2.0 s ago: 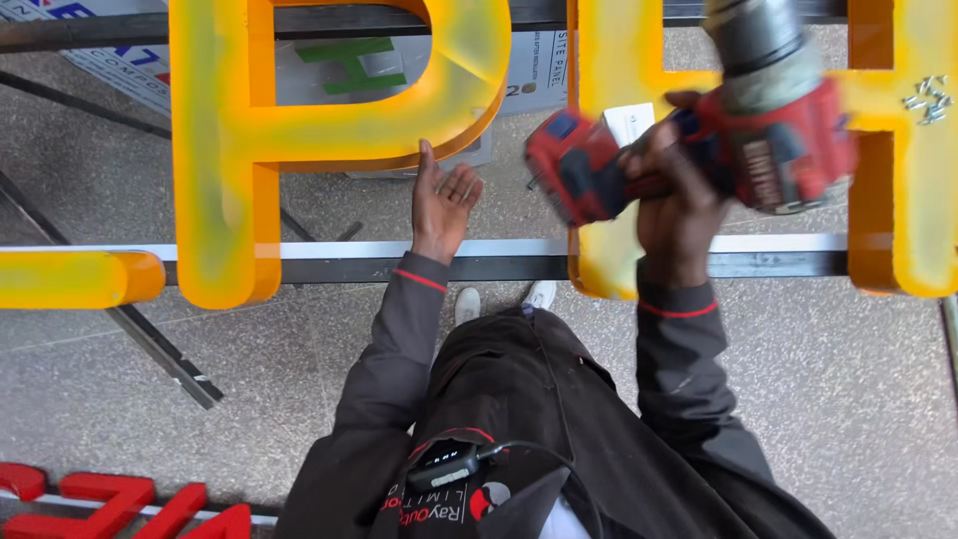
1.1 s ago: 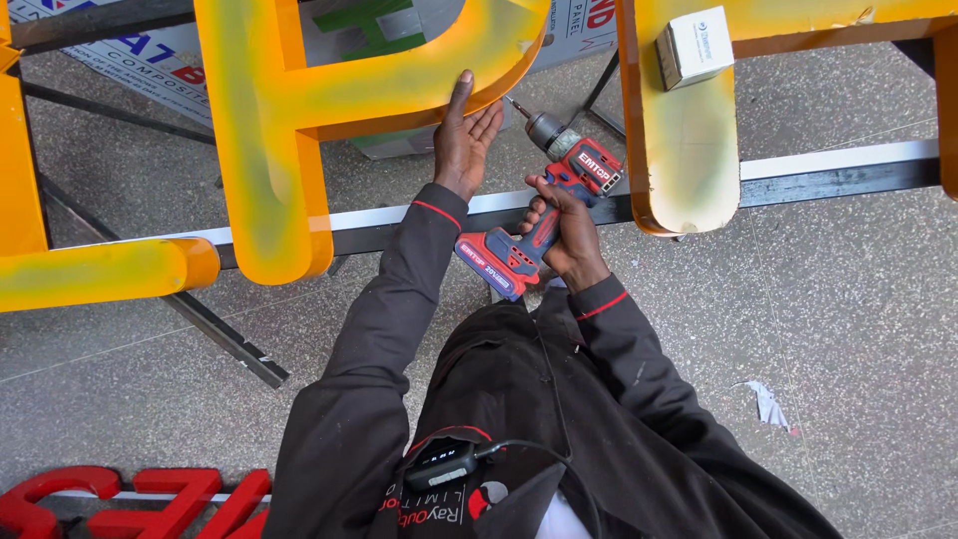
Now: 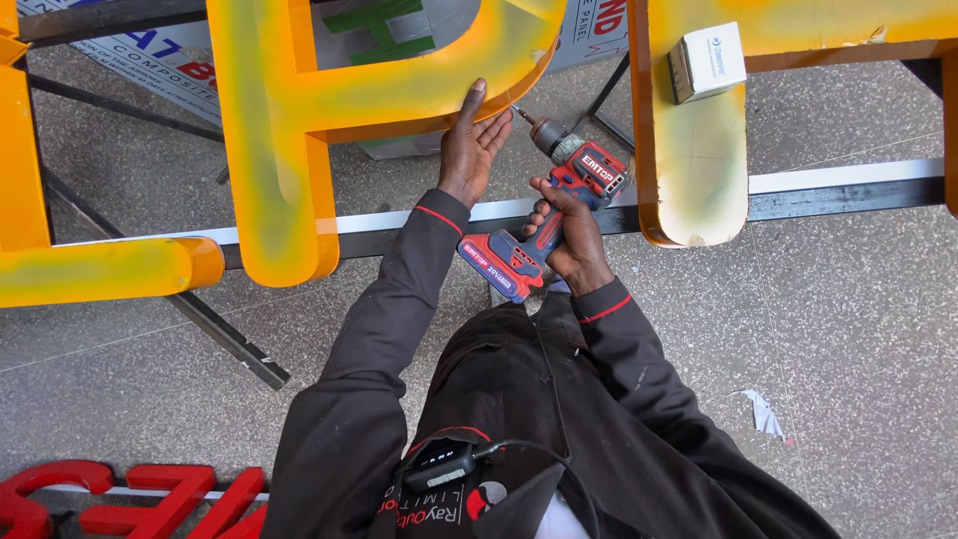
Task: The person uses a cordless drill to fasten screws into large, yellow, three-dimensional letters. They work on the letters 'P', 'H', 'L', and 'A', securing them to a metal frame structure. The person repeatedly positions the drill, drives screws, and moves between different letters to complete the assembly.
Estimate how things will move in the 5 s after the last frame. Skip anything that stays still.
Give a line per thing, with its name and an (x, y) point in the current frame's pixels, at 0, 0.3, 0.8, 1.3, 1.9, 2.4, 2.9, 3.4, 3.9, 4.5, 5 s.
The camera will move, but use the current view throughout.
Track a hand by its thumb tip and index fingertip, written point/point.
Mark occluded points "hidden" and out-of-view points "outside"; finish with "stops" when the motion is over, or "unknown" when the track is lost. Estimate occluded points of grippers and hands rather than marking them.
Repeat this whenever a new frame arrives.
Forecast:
red cordless drill: (558, 201) (562, 200) (558, 199) (556, 197) (553, 196) (552, 196) (551, 194) (552, 194) (570, 192) (756, 208) outside
left hand: (480, 91)/(482, 82) (480, 94)/(480, 87) (480, 94)/(481, 87) (480, 97)/(482, 87) (481, 96)/(485, 89) (481, 97)/(485, 89) (480, 97)/(484, 87) (480, 98)/(483, 86) (491, 132)/(509, 136) (591, 127)/(607, 126) outside
right hand: (544, 191)/(533, 185) (549, 190)/(536, 185) (545, 190)/(535, 184) (543, 187)/(539, 189) (537, 188)/(545, 195) (536, 186)/(544, 192) (535, 182)/(542, 189) (535, 186)/(530, 181) (547, 191)/(543, 180) (716, 210)/(698, 189) outside

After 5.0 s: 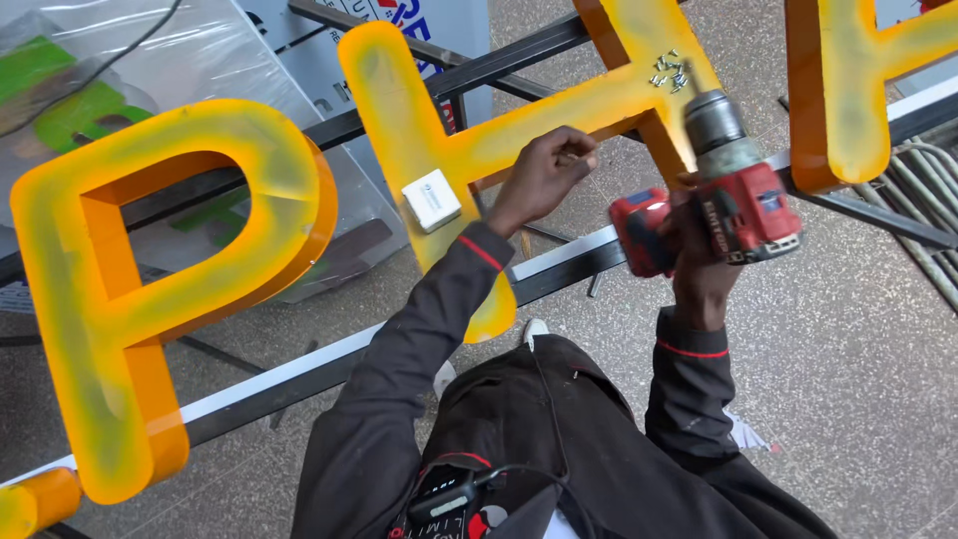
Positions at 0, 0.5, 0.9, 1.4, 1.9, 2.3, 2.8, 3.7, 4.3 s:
red cordless drill: (716, 202) (805, 134) (795, 127) (790, 130) (744, 168) (641, 197) (597, 215) (464, 273) (437, 301)
small silver screw: hidden hidden hidden hidden hidden hidden hidden (331, 213) (300, 253)
left hand: (603, 165)/(601, 140) (680, 86)/(690, 49) (679, 83)/(691, 65) (606, 112)/(600, 114) (426, 137)/(422, 138) (420, 155)/(416, 133) (415, 160)/(406, 122) (321, 200)/(324, 183) (292, 245)/(294, 230)
right hand: (676, 199)/(680, 185) (771, 127)/(778, 124) (762, 127)/(770, 122) (751, 127)/(762, 118) (707, 169)/(712, 161) (607, 203)/(610, 190) (560, 229)/(564, 214) (430, 307)/(436, 278) (408, 308)/(404, 308)

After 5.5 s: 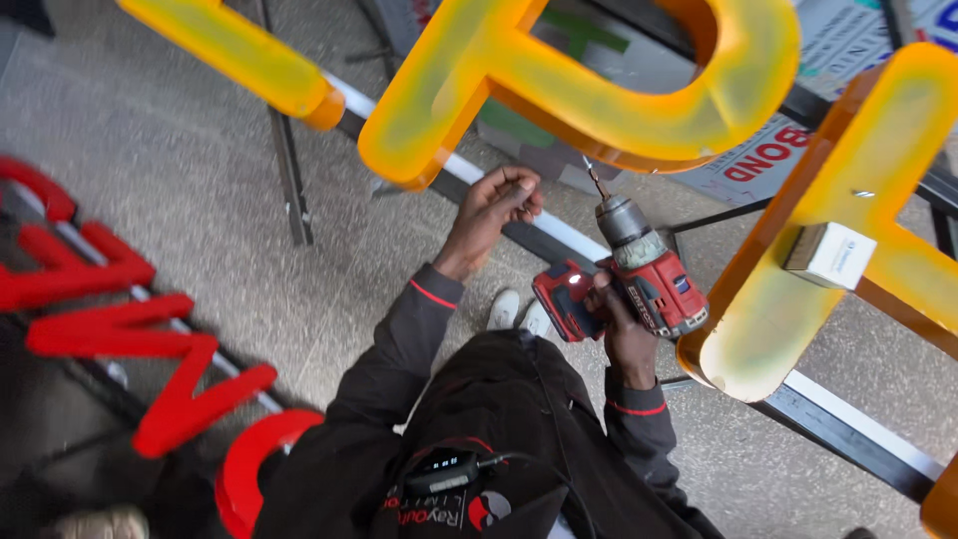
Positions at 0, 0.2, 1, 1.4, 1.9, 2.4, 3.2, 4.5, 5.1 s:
red cordless drill: (632, 277) (613, 276) (475, 275) (435, 275) (405, 264) (403, 260) (384, 260) (388, 257) (391, 255)
small silver screw: (585, 160) (552, 160) (464, 174) (434, 181) (411, 183) (412, 177) (404, 175) (414, 173) (418, 172)
left hand: (531, 191)/(540, 186) (473, 174)/(478, 168) (392, 149)/(393, 139) (395, 146)/(390, 136) (388, 147)/(386, 123) (391, 150)/(392, 113) (377, 153)/(389, 120) (371, 140)/(389, 123) (368, 139)/(388, 124)
right hand: (598, 280)/(598, 283) (576, 280)/(571, 283) (463, 260)/(468, 264) (429, 277)/(435, 277) (389, 266)/(418, 251) (389, 259)/(408, 256) (375, 264)/(388, 253) stops

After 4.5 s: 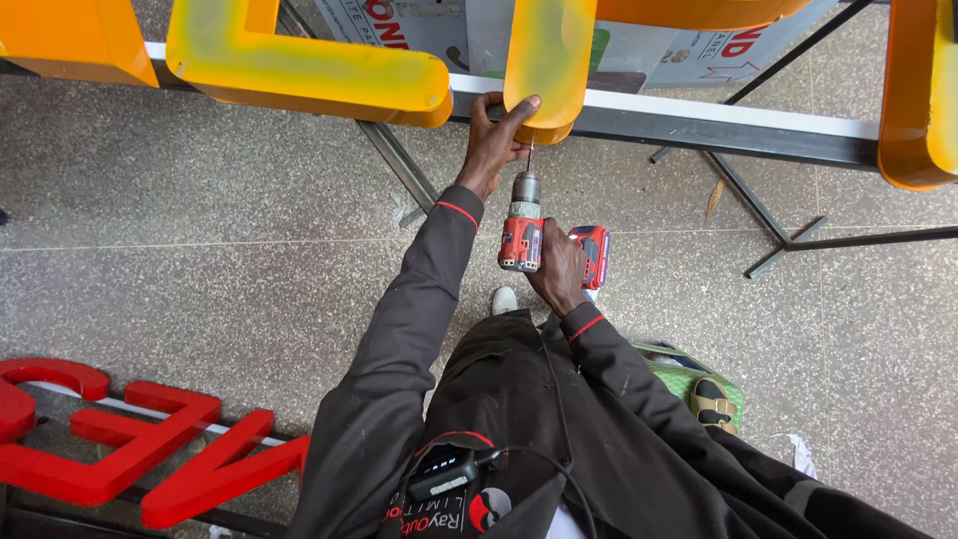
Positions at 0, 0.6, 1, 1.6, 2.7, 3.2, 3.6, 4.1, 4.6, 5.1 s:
red cordless drill: (536, 240) (536, 238) (534, 237) (532, 234) (534, 247) (687, 221) outside outside outside outside
left hand: (539, 100)/(512, 95) (537, 100)/(511, 96) (537, 100)/(511, 96) (535, 99)/(509, 95) (549, 96)/(498, 101) (661, 40)/(637, 25) outside outside outside outside
right hand: (522, 252)/(541, 236) (523, 252)/(541, 237) (519, 249)/(540, 234) (521, 248)/(537, 234) (535, 276)/(527, 231) (668, 229)/(686, 223) (918, 201)/(954, 221) outside outside outside

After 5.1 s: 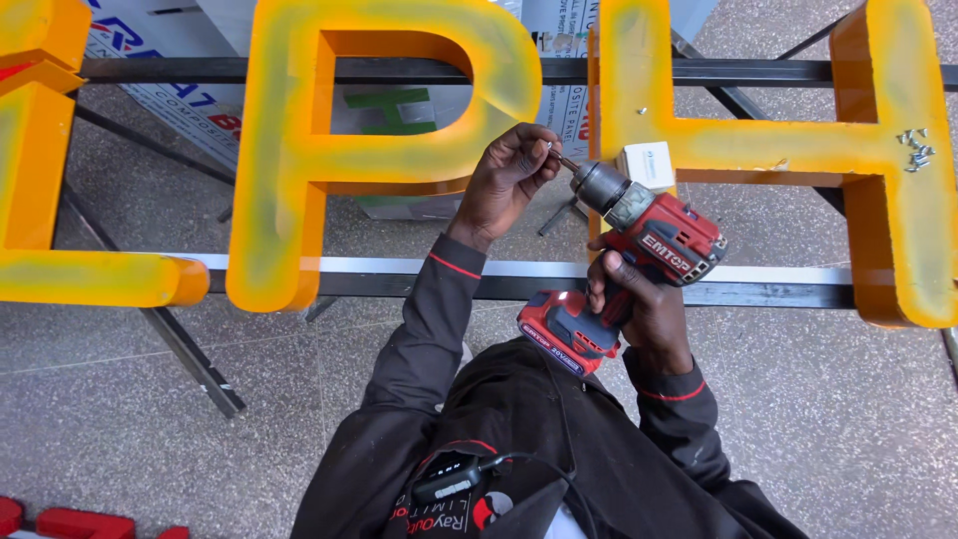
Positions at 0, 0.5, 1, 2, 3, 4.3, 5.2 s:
red cordless drill: (636, 255) (559, 284) (619, 186) (685, 13) (707, 11) (690, 40) outside
small silver screw: (551, 151) (475, 187) (506, 107) outside (586, 1) (582, 26) outside
left hand: (544, 153)/(553, 141) (474, 190)/(483, 180) (510, 118)/(516, 110) (572, 23)/(569, 9) (548, 30)/(504, 53) outside/(473, 26) (486, 4)/(482, 28)
right hand: (608, 267)/(594, 253) (533, 292)/(523, 277) (602, 203)/(585, 192) outside/(659, 37) (677, 23)/(707, 42) (666, 51)/(690, 62) outside

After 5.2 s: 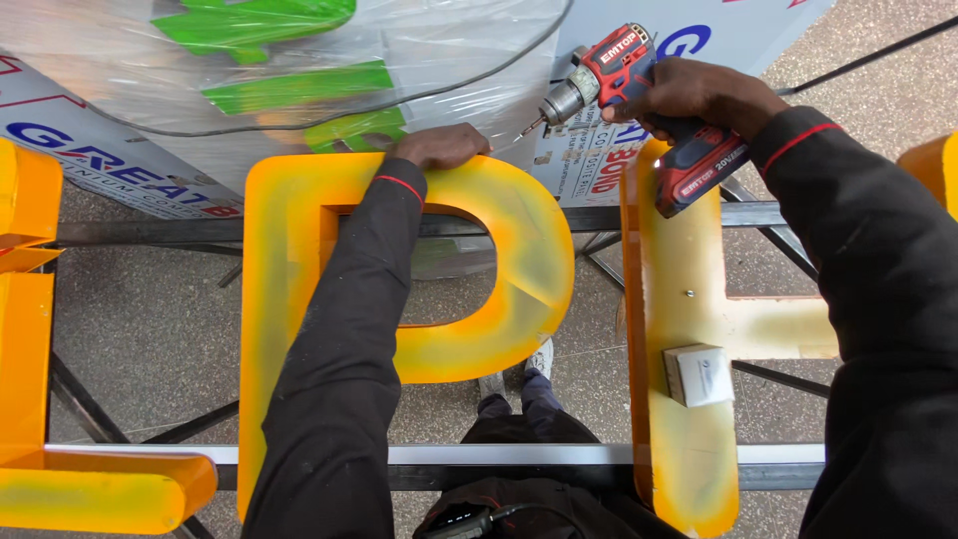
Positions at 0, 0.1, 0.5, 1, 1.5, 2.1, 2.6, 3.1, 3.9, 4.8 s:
red cordless drill: (644, 105) (635, 104) (643, 149) (574, 308) (485, 490) outside outside outside outside outside
small silver screw: (518, 138) (514, 135) (497, 137) (388, 337) (331, 489) (228, 496) (183, 498) (187, 511) (207, 502) (214, 514)
left hand: (497, 155)/(491, 168) (496, 158)/(487, 173) (410, 115)/(448, 112) (393, 355)/(400, 345) (328, 507)/(339, 484) outside outside/(153, 492) outside/(147, 487) outside (156, 528)/(147, 460)
right hand: (594, 128)/(641, 133) (595, 125)/(631, 129) (608, 154)/(647, 182) (556, 317)/(576, 322) (473, 503)/(458, 476) outside outside outside outside outside

